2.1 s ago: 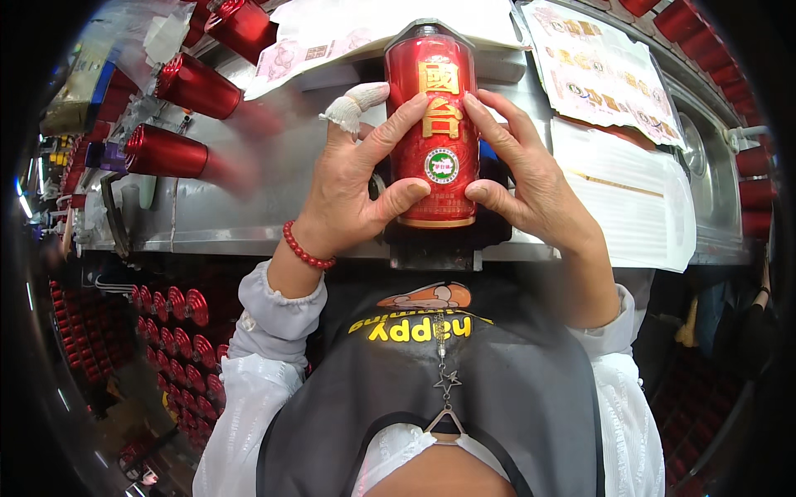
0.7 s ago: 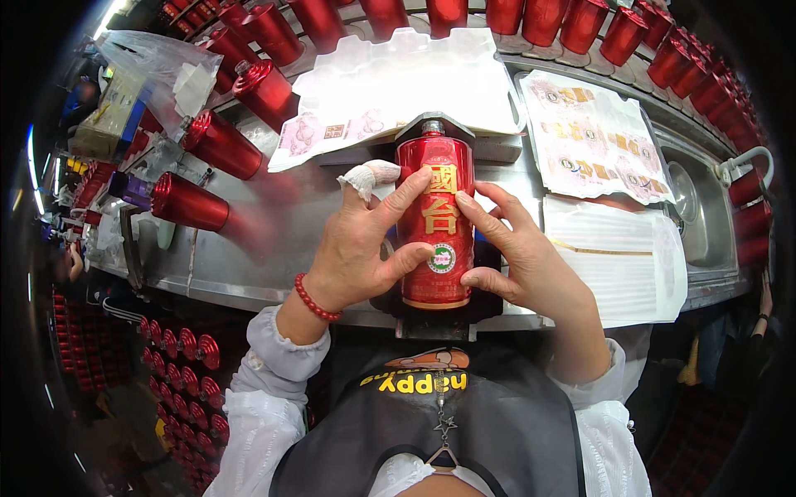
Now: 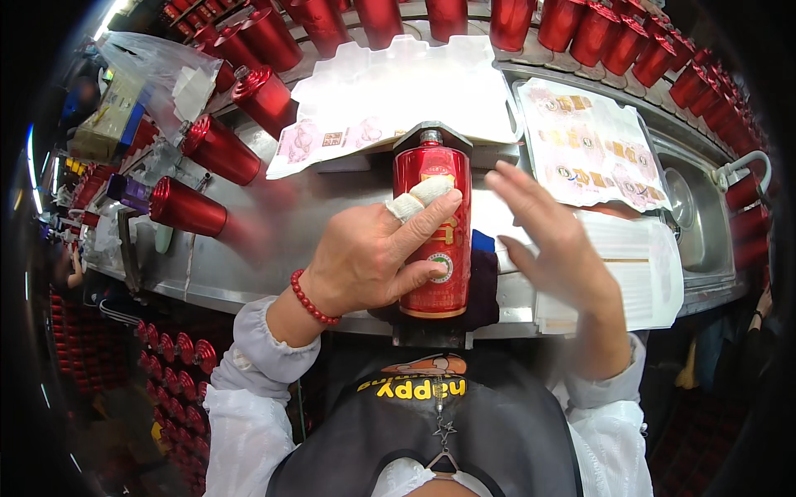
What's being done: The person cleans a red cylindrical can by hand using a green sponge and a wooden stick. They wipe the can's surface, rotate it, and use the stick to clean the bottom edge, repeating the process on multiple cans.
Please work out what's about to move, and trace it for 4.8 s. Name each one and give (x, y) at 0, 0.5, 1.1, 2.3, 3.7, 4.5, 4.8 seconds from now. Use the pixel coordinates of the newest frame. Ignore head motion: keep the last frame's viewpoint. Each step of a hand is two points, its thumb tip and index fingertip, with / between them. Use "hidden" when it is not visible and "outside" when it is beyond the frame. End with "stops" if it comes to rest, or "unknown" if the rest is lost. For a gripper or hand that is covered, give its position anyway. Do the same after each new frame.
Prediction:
dark green scraper: hidden (460, 134) (455, 138) (469, 265) (489, 265) (489, 254) (492, 253)
dark green scraper with flecks: hidden hidden hidden (403, 259) (351, 256) hidden hidden
left hand: (444, 270)/(460, 194) (442, 260)/(454, 181) (443, 240)/(471, 186) (393, 254)/(391, 230) (333, 206)/(354, 214) (444, 222)/(390, 153) (427, 221)/(387, 157)
right hand: (496, 243)/(483, 178) (446, 134)/(443, 113) (437, 133)/(437, 118) (474, 246)/(481, 240) (490, 247)/(492, 236) (491, 235)/(491, 227) (493, 234)/(493, 226)

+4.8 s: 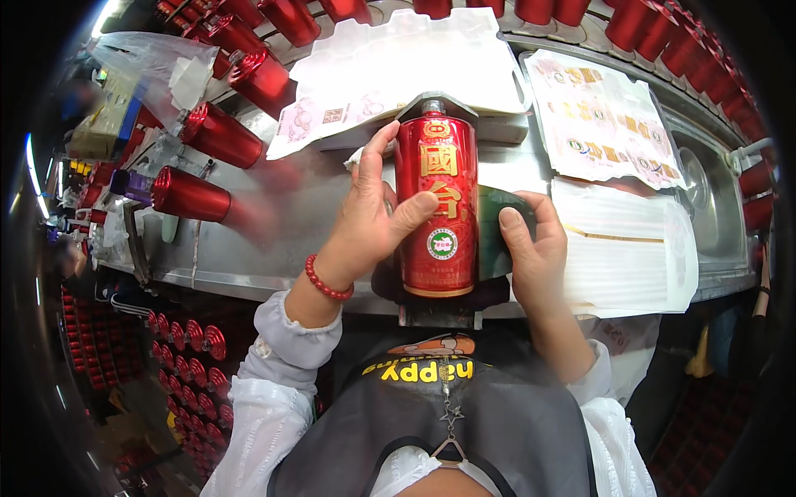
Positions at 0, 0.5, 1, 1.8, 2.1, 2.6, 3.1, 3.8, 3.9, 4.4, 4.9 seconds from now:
dark green scraper: (502, 229) (503, 225) (504, 227) (522, 218) hidden hidden hidden (468, 75) (481, 98) (510, 120) (464, 74)
left hand: (432, 195)/(390, 131) (425, 208)/(394, 129) (435, 213)/(395, 133) (449, 190)/(395, 127) (432, 168)/(399, 127) (426, 144)/(412, 130) (433, 210)/(443, 144) (436, 196)/(462, 153) (428, 183)/(455, 143) (441, 200)/(481, 167) (391, 147)/(393, 126)
right hand: (503, 209)/(503, 200) (503, 208)/(503, 198) (505, 209)/(505, 199) (518, 210)/(522, 182) (489, 228)/(462, 182) (486, 230)/(456, 174) (487, 227)/(455, 171) (459, 87)/(463, 70) (467, 90)/(473, 73) (495, 116)/(498, 101) (443, 66)/(448, 54)

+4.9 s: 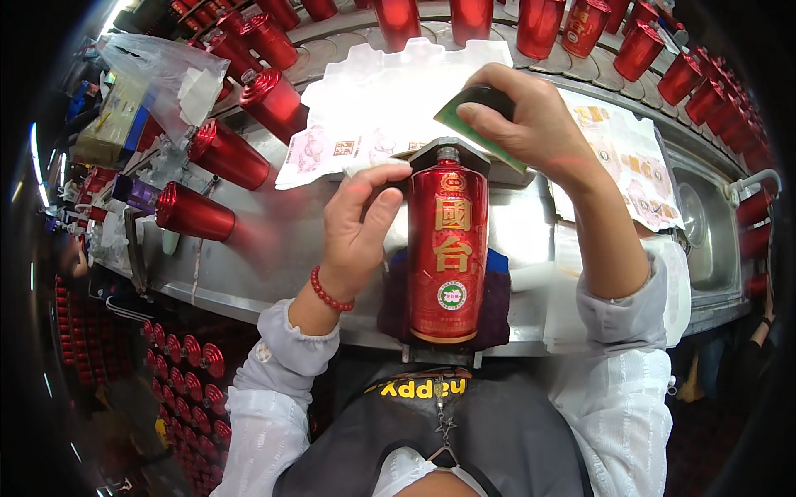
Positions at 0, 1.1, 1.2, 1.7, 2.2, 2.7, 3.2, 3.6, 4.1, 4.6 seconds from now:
dark green scraper: (479, 122) (436, 217) (435, 306) (475, 272) (492, 280) (492, 287) (508, 286) stops
dark green scraper with flecks: hidden (377, 212) (387, 221) (411, 274) (400, 284) (382, 275) (372, 268) stops
left hand: (402, 193)/(404, 169) (345, 151)/(393, 174) (346, 167)/(393, 184) (412, 256)/(406, 233) (398, 266)/(399, 248) (380, 260)/(377, 242) (441, 339)/(407, 238) (442, 309)/(468, 246) (446, 333)/(464, 288) (447, 331)/(459, 282)
right hand: (458, 112)/(464, 99) (450, 224)/(443, 207) (446, 283)/(434, 269) (475, 258)/(485, 242) (489, 264)/(491, 255) (496, 269)/(502, 260) (507, 267)/(511, 262) (498, 267)/(504, 262) (502, 266)/(505, 261) (505, 267)/(506, 261)

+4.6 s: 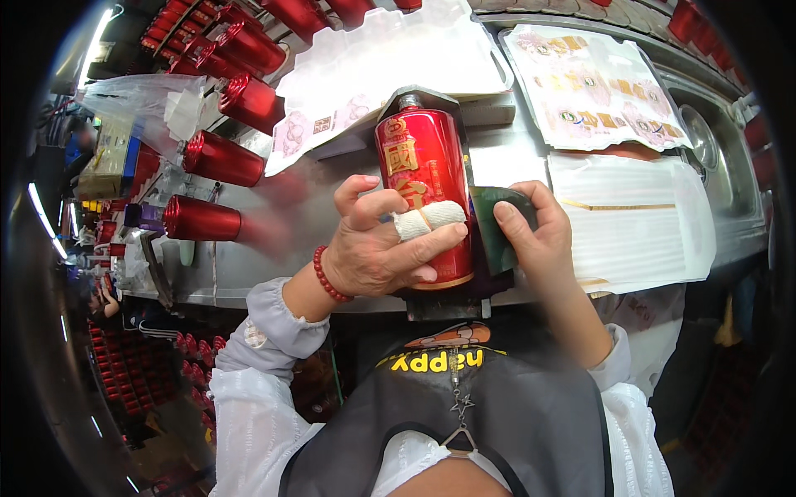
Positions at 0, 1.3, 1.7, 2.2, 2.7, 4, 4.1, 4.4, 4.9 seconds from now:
dark green scraper: (500, 225) (491, 214) (498, 205) (506, 195) (499, 180) (397, 147) (399, 195) (420, 186) (463, 176)
left hand: (441, 279)/(450, 228) (422, 283)/(395, 203) (438, 295)/(419, 190) (426, 207)/(428, 140) (414, 202)/(415, 133) (449, 273)/(391, 199) (449, 273)/(390, 199) (455, 274)/(392, 196) (457, 275)/(390, 195)
right hand: (497, 205)/(500, 201) (480, 197)/(488, 188) (486, 196)/(501, 181) (495, 188)/(506, 172) (485, 172)/(492, 153) (431, 165)/(418, 144) (433, 211)/(413, 193) (439, 198)/(420, 179) (452, 203)/(451, 180)

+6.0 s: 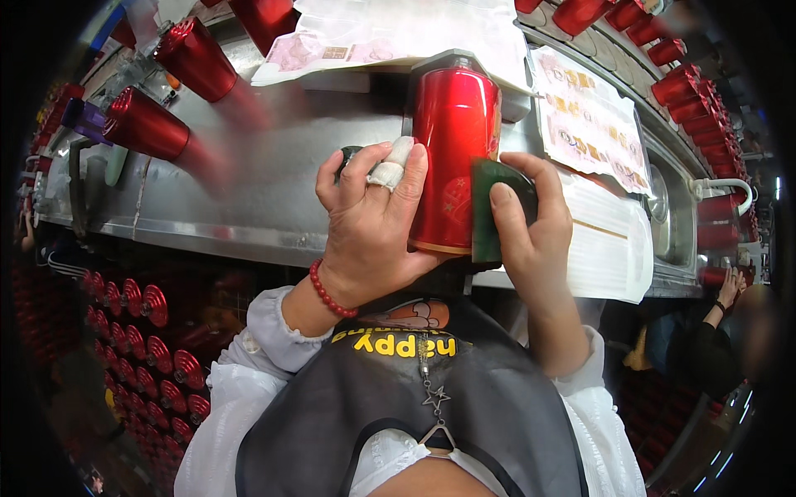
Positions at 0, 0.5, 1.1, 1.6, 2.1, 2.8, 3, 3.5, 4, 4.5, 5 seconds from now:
dark green scraper: (500, 206) (516, 196) (498, 205) (496, 207) (494, 206) (493, 207) (491, 207) (506, 211) stops
left hand: (451, 240)/(419, 147) (441, 246)/(405, 155) (455, 282)/(432, 167) (443, 253)/(471, 182) (442, 213)/(466, 159) (457, 136)/(485, 98) (438, 176)/(469, 129) (445, 233)/(457, 181) (458, 223)/(459, 179) (457, 226)/(457, 183) (465, 244)/(469, 193)
right hand: (499, 188)/(507, 159) (518, 174)/(514, 149) (500, 187)/(497, 167) (497, 189)/(495, 167) (493, 191)/(494, 168) (495, 193)/(495, 170) (490, 189)/(490, 170) (514, 194)/(509, 175) stops

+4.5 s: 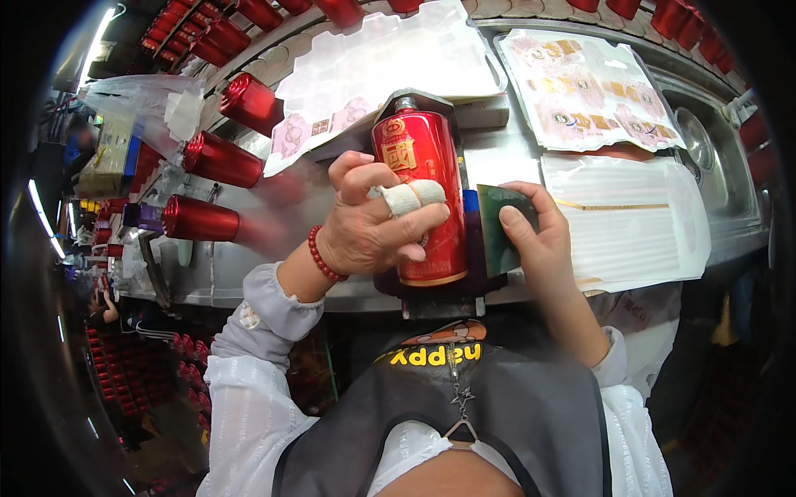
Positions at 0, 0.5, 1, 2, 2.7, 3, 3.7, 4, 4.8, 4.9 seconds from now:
red bottle with gold characters: (420, 195) (423, 193) (417, 196) (422, 193) (417, 198) (416, 194) (468, 180) (469, 185) (262, 355) (262, 353)
dark green scraper: (502, 225) (504, 225) (469, 229) (467, 228) (490, 221) (490, 221) hidden hidden hidden hidden
left hand: (434, 258)/(435, 216) (446, 273)/(451, 221) (423, 295)/(396, 248) (444, 265)/(390, 191) (434, 288)/(428, 207) (423, 261)/(437, 193) (436, 84)/(431, 110) (391, 102)/(412, 91) (262, 342)/(256, 352) (263, 341)/(256, 353)
right hand: (501, 209)/(498, 191) (502, 210)/(499, 191) (466, 211)/(471, 193) (449, 250)/(440, 226) (482, 204)/(485, 200) (482, 204)/(487, 202) (481, 257)/(484, 196) (481, 279)/(498, 210) (391, 283)/(348, 276) (405, 271)/(366, 260)

